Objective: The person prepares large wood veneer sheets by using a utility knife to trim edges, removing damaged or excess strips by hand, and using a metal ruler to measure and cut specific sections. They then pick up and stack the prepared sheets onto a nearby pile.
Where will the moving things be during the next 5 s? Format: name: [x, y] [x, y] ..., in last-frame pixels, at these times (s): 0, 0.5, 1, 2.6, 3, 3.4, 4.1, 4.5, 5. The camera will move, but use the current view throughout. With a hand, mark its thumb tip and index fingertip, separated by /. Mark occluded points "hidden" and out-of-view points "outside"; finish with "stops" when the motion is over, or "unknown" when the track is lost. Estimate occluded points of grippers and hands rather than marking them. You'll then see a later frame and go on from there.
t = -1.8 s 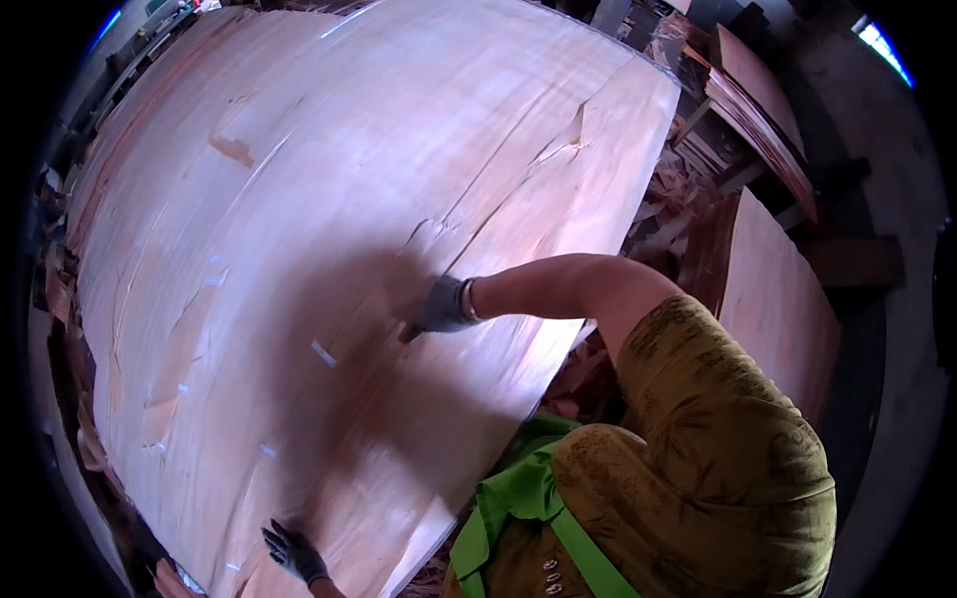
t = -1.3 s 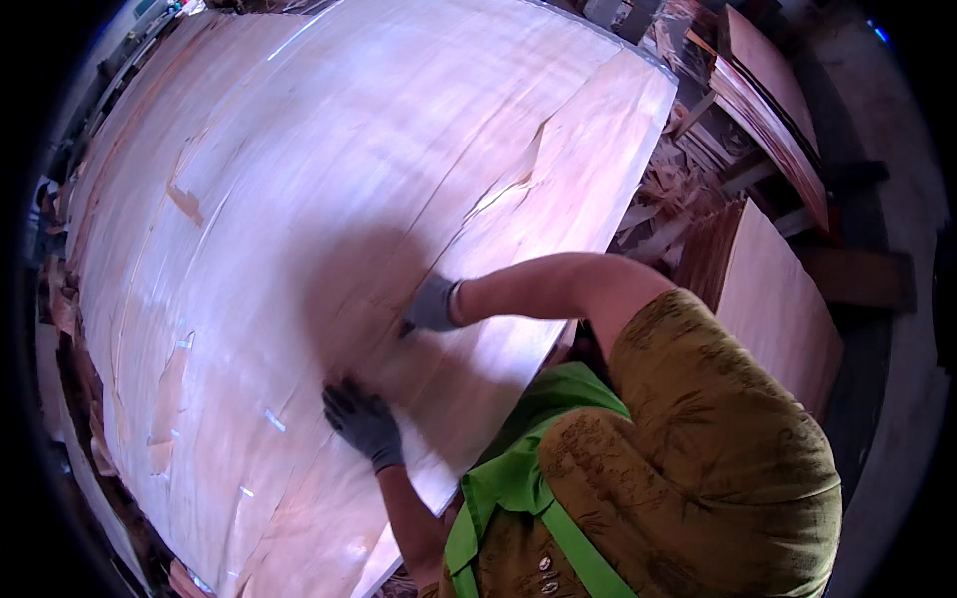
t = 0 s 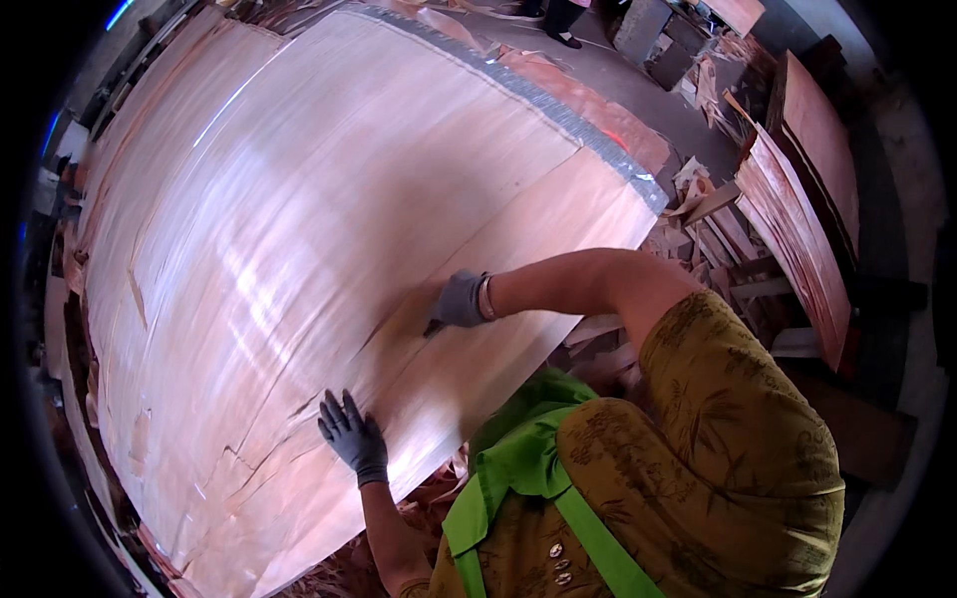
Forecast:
black utility knife: [432, 327] [471, 268] [610, 135] [530, 266] [526, 271] [504, 283] [624, 165] [661, 177] [582, 151]
wide tapered veneer strip: hidden hidden hidden [453, 576] [445, 492] [387, 560] [376, 398] stops
long narrow veneer strip: hidden hidden hidden [270, 569] [284, 583] [276, 574] [281, 568] stops
short white tape strip: hidden [642, 168] [642, 168] [642, 168] [642, 168] [642, 168] [642, 168] [654, 177] [566, 161]
left hand: [366, 416]/[344, 391] [441, 328]/[414, 306] [440, 337]/[414, 308] [502, 562]/[500, 575] [446, 531]/[443, 534] outside [860, 202]/[856, 186] [679, 177]/[686, 152] [559, 192]/[558, 168]
right hand: [440, 327]/[432, 319] [482, 267]/[467, 265] [624, 133]/[626, 130] [535, 256]/[527, 243] [531, 259]/[528, 247] [522, 267]/[511, 262] [634, 178]/[631, 180] [664, 187]/[661, 191] [577, 166]/[578, 172]

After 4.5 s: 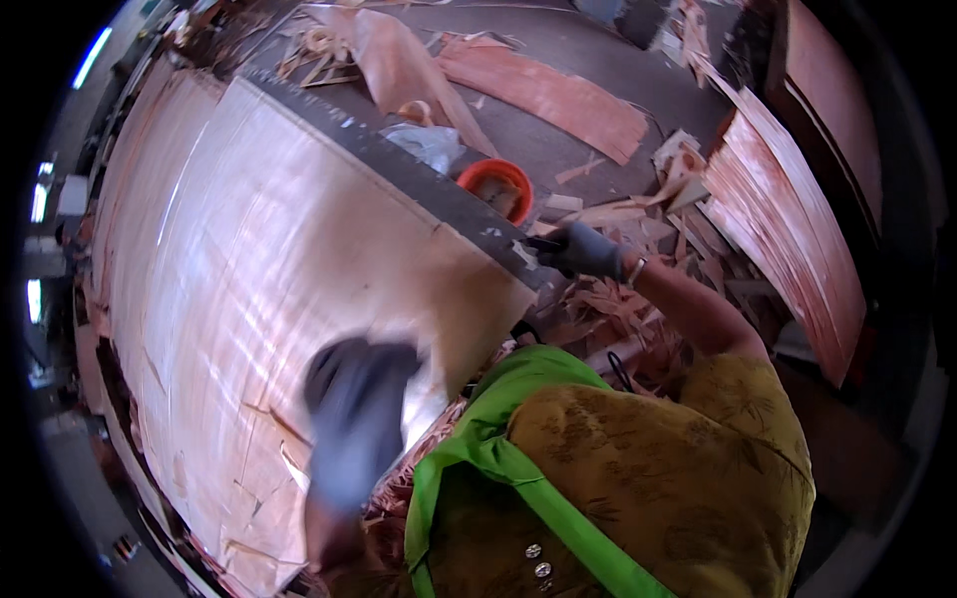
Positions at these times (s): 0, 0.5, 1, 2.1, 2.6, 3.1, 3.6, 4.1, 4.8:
black utility knife: [544, 244] [450, 220] [470, 251] [394, 355] [328, 394] [338, 446] [330, 481] [326, 480] [260, 468]
wide tapered veneer strip: [292, 448] [292, 448] [292, 448] [292, 448] [292, 448] [314, 467] [355, 506] [344, 546] [275, 512]
long narrow veneer strip: [262, 556] [262, 556] [262, 556] [262, 556] [262, 556] outside [294, 568] [268, 586] [253, 573]
short white tape strip: [525, 254] [427, 241] [450, 272] [352, 358] hidden hidden hidden hidden hidden
left hand: [397, 394]/[412, 354] [423, 278]/[418, 252] [430, 271]/[444, 246] [364, 388]/[355, 370] [345, 427]/[326, 412] [369, 516]/[353, 515] [355, 541]/[361, 547] [320, 563]/[319, 561] outside
right hand: [544, 260]/[547, 261] [442, 242]/[449, 245] [463, 279]/[469, 284] [388, 374]/[395, 374] [330, 404]/[331, 392] [344, 448]/[330, 443] [326, 475]/[317, 475] [327, 481]/[325, 478] [273, 478]/[267, 468]

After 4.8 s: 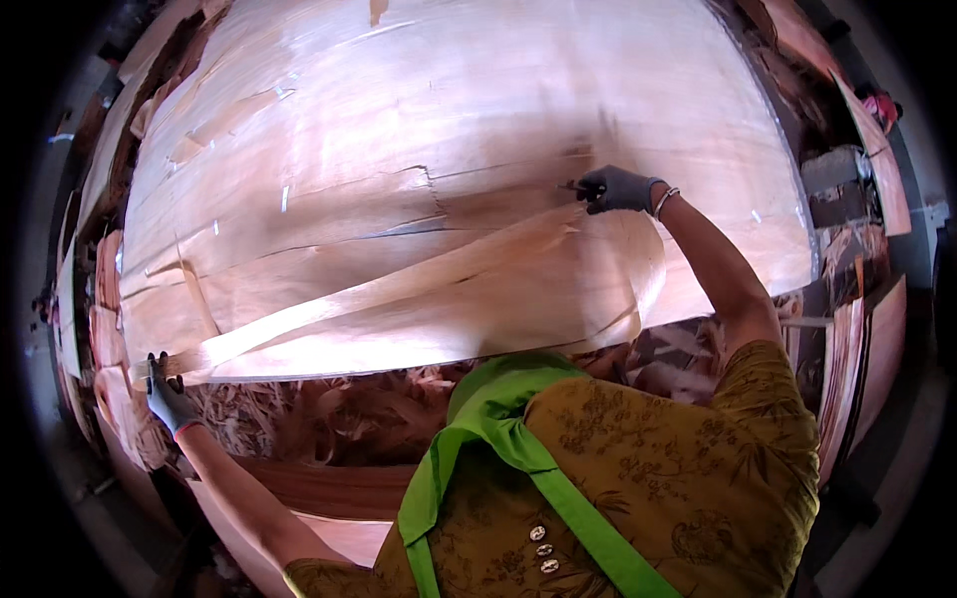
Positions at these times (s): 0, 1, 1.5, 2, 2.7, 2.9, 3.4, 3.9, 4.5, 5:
black utility knife: [574, 187] [579, 307] [353, 268] [399, 280] [528, 214] [594, 203] [592, 253] [565, 190] [535, 220] [430, 217]
wide tapered veneer strip: [501, 248] [537, 271] [338, 297] [381, 295] [487, 216] [514, 233] [526, 223] [443, 156] [417, 227] [378, 230]
long narrow veneer strip: [205, 314] [214, 344] [167, 375] [167, 375] [167, 375] [194, 369] [202, 324] stops
left hand: [153, 363]/[148, 351] [154, 349]/[158, 343] [267, 343]/[263, 321] [303, 307]/[302, 286] [175, 353]/[152, 331] [212, 307]/[187, 275] [423, 267]/[423, 241] [279, 178]/[290, 163] [315, 250]/[317, 245] [318, 259]/[313, 249]
right hand: [589, 211]/[583, 196] [557, 323]/[560, 303] [341, 310]/[355, 296] [387, 322]/[402, 321] [495, 236]/[495, 247] [556, 204]/[556, 219] [561, 229]/[562, 236] [535, 174]/[533, 182] [511, 220]/[506, 229] [435, 236]/[433, 221]

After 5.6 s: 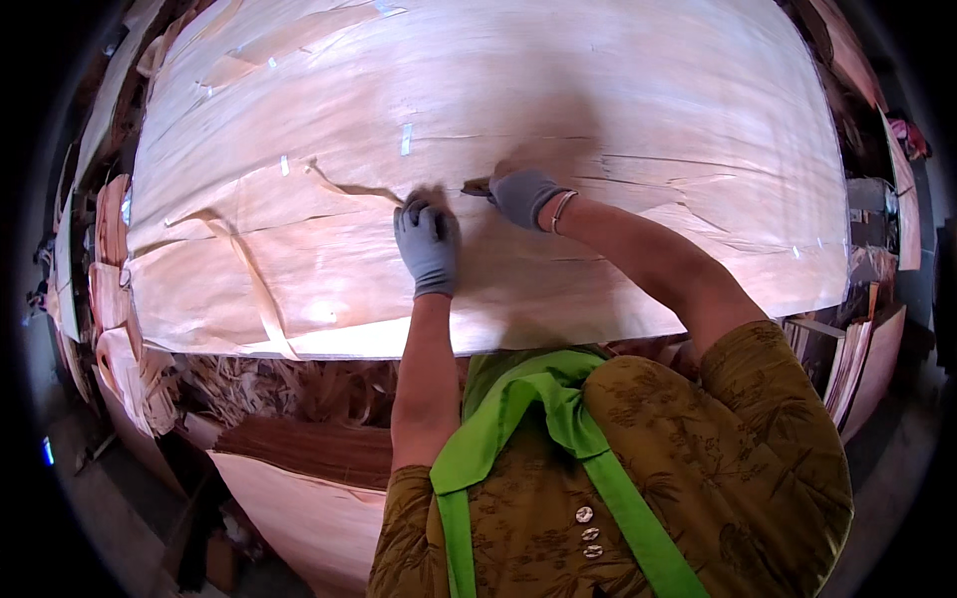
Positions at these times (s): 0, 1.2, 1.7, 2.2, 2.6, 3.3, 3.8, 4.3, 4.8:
black utility knife: [478, 187] [696, 237] [593, 173] [467, 191] [500, 202] [635, 210] [695, 203] [673, 186] [681, 223]
wide tapered veneer strip: [486, 202] [592, 198] stops
thin veneer sliver: hidden hidden hidden hidden hidden hidden [634, 192] [626, 179] [627, 377]
left hand: [452, 215]/[441, 204] [569, 205]/[572, 170] [542, 203]/[526, 161] [466, 196]/[437, 168] [482, 206]/[459, 169] [499, 219]/[508, 191] stops
right hand: [493, 196]/[498, 193] [706, 247]/[704, 239] [591, 191]/[597, 189] [485, 205]/[489, 196] [510, 208]/[513, 203] [656, 213]/[656, 207] [710, 206]/[706, 194] [683, 198]/[684, 194] [688, 240]/[690, 218]

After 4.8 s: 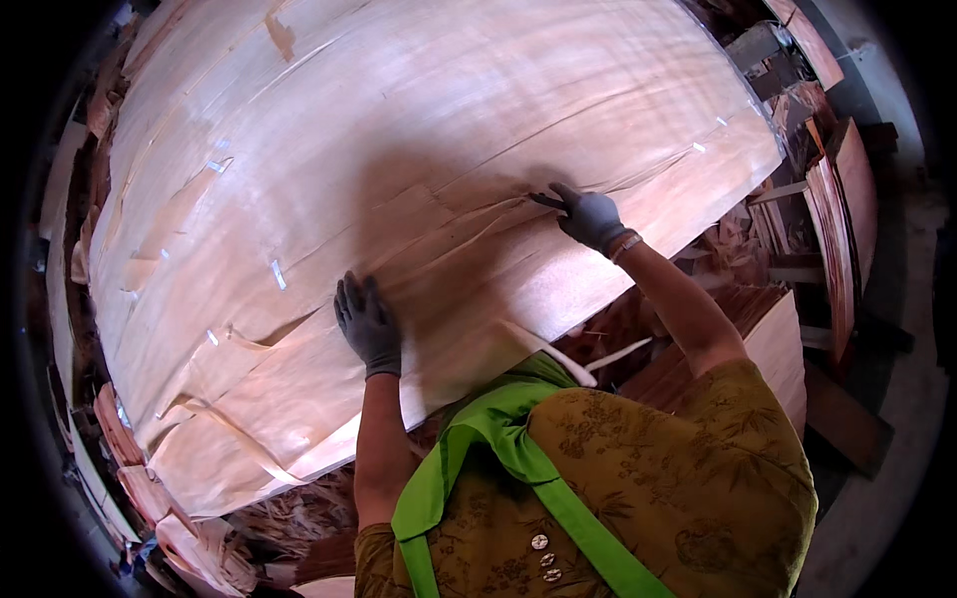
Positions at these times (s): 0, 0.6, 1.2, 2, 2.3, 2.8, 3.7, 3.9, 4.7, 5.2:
black utility knife: [547, 200] [541, 280] [454, 204] [470, 188] [467, 188] [439, 182] hidden hidden [125, 394] [232, 443]
long narrow veneer strip: [247, 444] [247, 444] [247, 444] [230, 554] [325, 576] hidden hidden hidden hidden hidden
long white tape strip: hidden hidden hidden hidden hidden hidden hidden hidden [108, 427] [187, 481]
left hand: [378, 299]/[370, 273] [380, 302]/[372, 279] [299, 334]/[287, 320] [237, 558]/[230, 556] [373, 569]/[382, 570] [310, 534]/[311, 536] [139, 462]/[130, 456] [106, 448]/[99, 443] unknown
right hand: [563, 212]/[553, 190] [546, 285]/[531, 279] [464, 225]/[462, 216] [476, 206]/[462, 187] [480, 204]/[460, 188] [434, 195]/[437, 194] unknown

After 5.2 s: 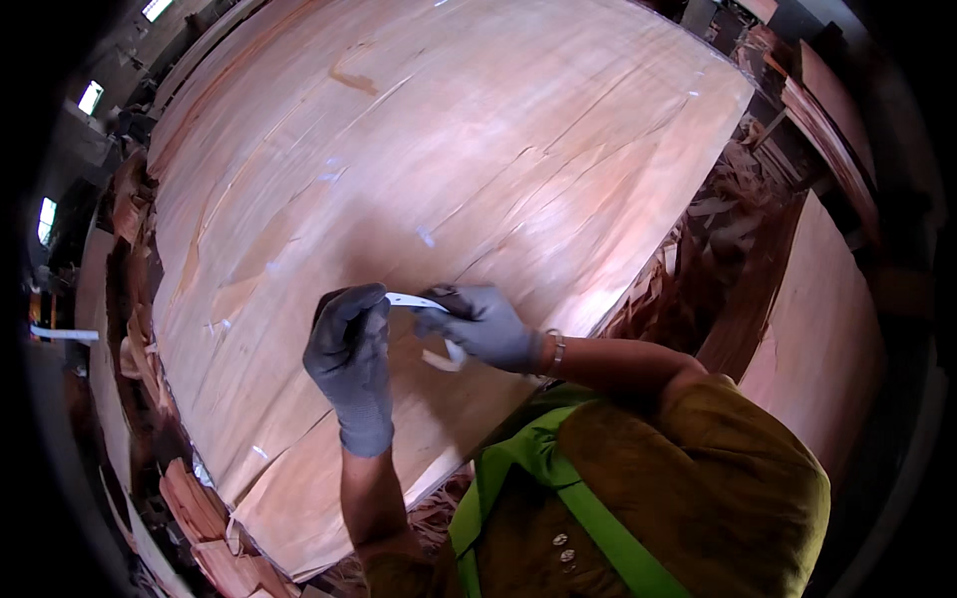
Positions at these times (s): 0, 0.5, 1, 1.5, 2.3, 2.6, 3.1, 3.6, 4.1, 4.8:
black utility knife: [447, 302] [585, 283] [559, 242] [565, 245] [621, 237] [591, 241] [611, 246] [662, 227] [671, 177] [624, 160]
long white tape strip: [416, 302] [545, 275] [523, 244] [535, 249] [603, 253] [580, 268] [584, 268] [625, 247] [643, 170] [609, 167]
left hand: [374, 307]/[373, 292] [493, 270]/[492, 267] [484, 234]/[480, 229] [515, 274]/[514, 242] [489, 271]/[493, 243] [524, 285]/[490, 236] [547, 341]/[543, 305] [547, 343]/[541, 307] [556, 236]/[559, 219] [577, 183]/[596, 170]
right hand: [427, 311]/[418, 311] [578, 298]/[578, 306] [548, 260]/[551, 264] [551, 270]/[549, 266] [604, 240]/[600, 247] [576, 249]/[574, 255] [593, 251]/[589, 256] [642, 226]/[641, 231] [649, 186]/[642, 186] [612, 176]/[612, 183]

